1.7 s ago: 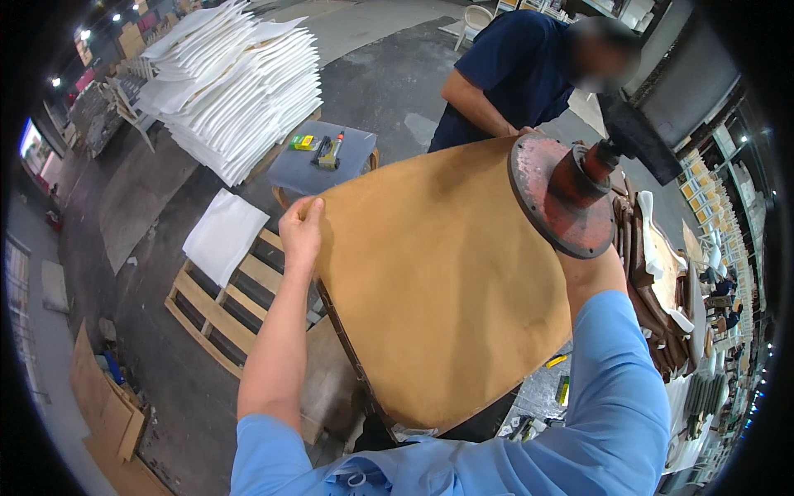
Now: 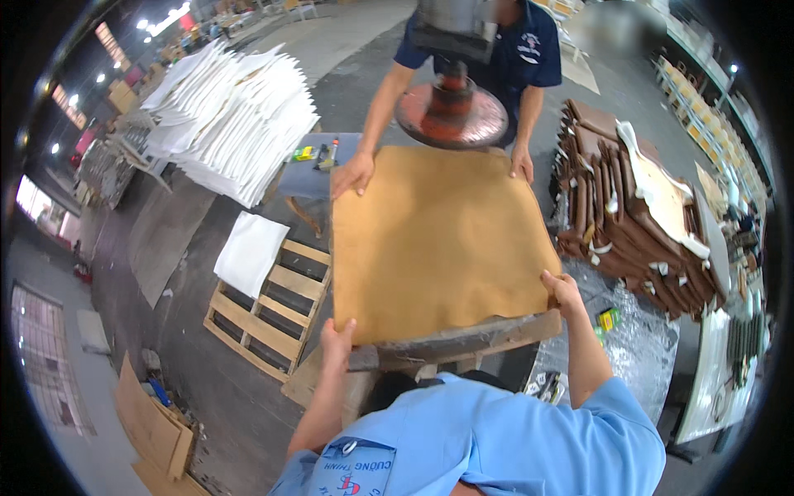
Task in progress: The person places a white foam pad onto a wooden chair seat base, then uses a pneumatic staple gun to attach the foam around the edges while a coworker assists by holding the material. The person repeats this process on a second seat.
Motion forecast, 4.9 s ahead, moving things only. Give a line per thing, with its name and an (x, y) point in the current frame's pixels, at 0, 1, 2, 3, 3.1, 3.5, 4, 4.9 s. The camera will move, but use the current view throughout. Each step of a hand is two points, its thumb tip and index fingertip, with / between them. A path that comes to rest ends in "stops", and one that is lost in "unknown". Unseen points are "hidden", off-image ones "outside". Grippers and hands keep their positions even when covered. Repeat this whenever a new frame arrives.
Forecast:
tan leather seat cover: (440, 242) (431, 245) (420, 246) (403, 225) stops
left hand: (355, 317)/(349, 317) (322, 281)/(322, 278) (382, 304)/(368, 277) (236, 355)/(239, 360) (239, 351)/(242, 358) (248, 311)/(252, 310) (207, 343)/(207, 349) (250, 312)/(249, 316)
right hand: (543, 270)/(547, 276) (532, 322)/(526, 327) (414, 324)/(409, 309) (358, 265)/(358, 254) (359, 265)/(361, 254) (378, 261)/(389, 251) (317, 247)/(328, 238) (282, 247)/(288, 250)

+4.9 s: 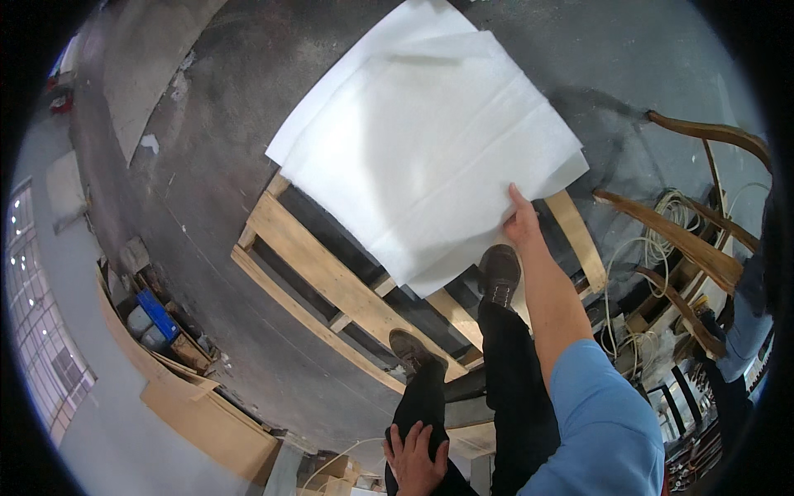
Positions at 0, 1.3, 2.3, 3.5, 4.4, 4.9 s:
plywood seat base with white foam pad: (422, 149) outside hidden hidden hidden hidden
left hand: (446, 444)/(428, 428) (170, 404)/(221, 354) unknown
right hand: (507, 184)/(504, 182) outside unknown

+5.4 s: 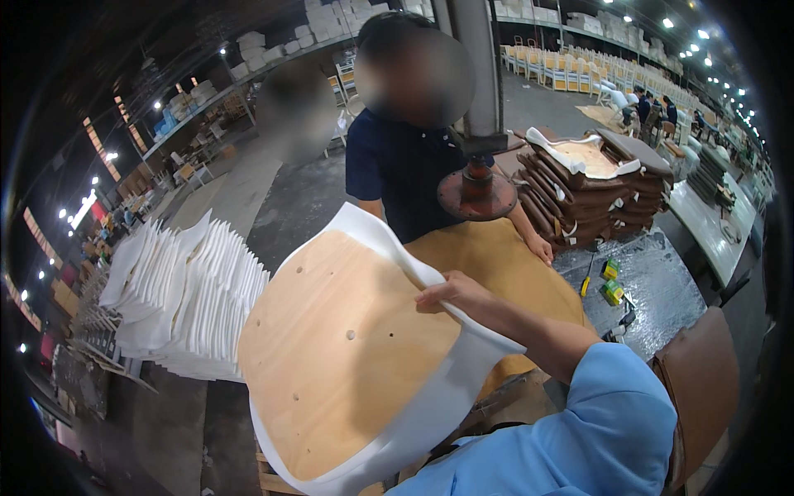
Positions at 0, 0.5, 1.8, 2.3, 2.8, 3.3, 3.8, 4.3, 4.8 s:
plywood seat base with white foam pad: (354, 353) (407, 329) (481, 288) (478, 308) stops
left hand: (305, 431)/(310, 423) (328, 381)/(340, 371) (359, 341)/(390, 329) (407, 362)/(409, 359) (412, 369)/(398, 359) (426, 387)/(403, 379) (395, 389)/(393, 394) (442, 418)/(452, 413) (445, 418)/(446, 408)
right hand: (415, 295)/(414, 297) (497, 287)/(490, 287) (573, 261)/(554, 272) (557, 301)/(551, 301) (554, 308)/(555, 309) (555, 312)/(560, 305) (562, 311)/(565, 304) (555, 367)/(547, 369) (546, 364)/(536, 367)

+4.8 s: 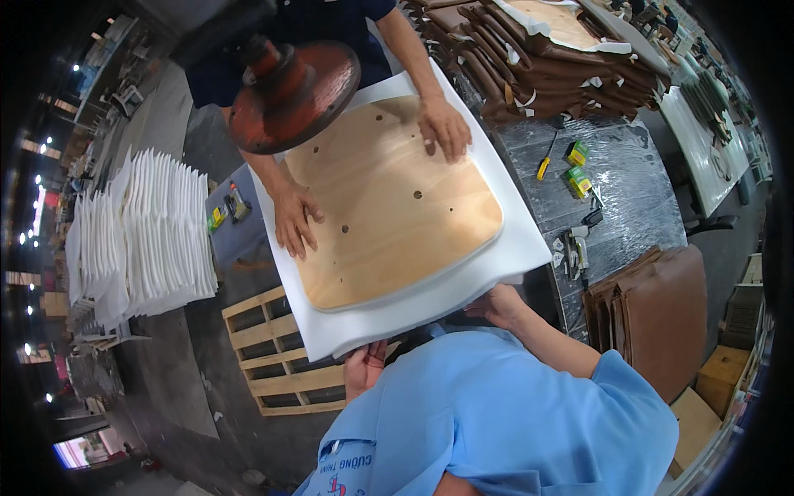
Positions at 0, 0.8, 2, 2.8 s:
left hand: (359, 337)/(361, 324) (320, 328)/(326, 320) (293, 270)/(299, 270) (292, 262)/(302, 266)
right hand: (474, 278)/(463, 278) (509, 250)/(499, 248) (503, 186)/(506, 190) (504, 186)/(506, 196)

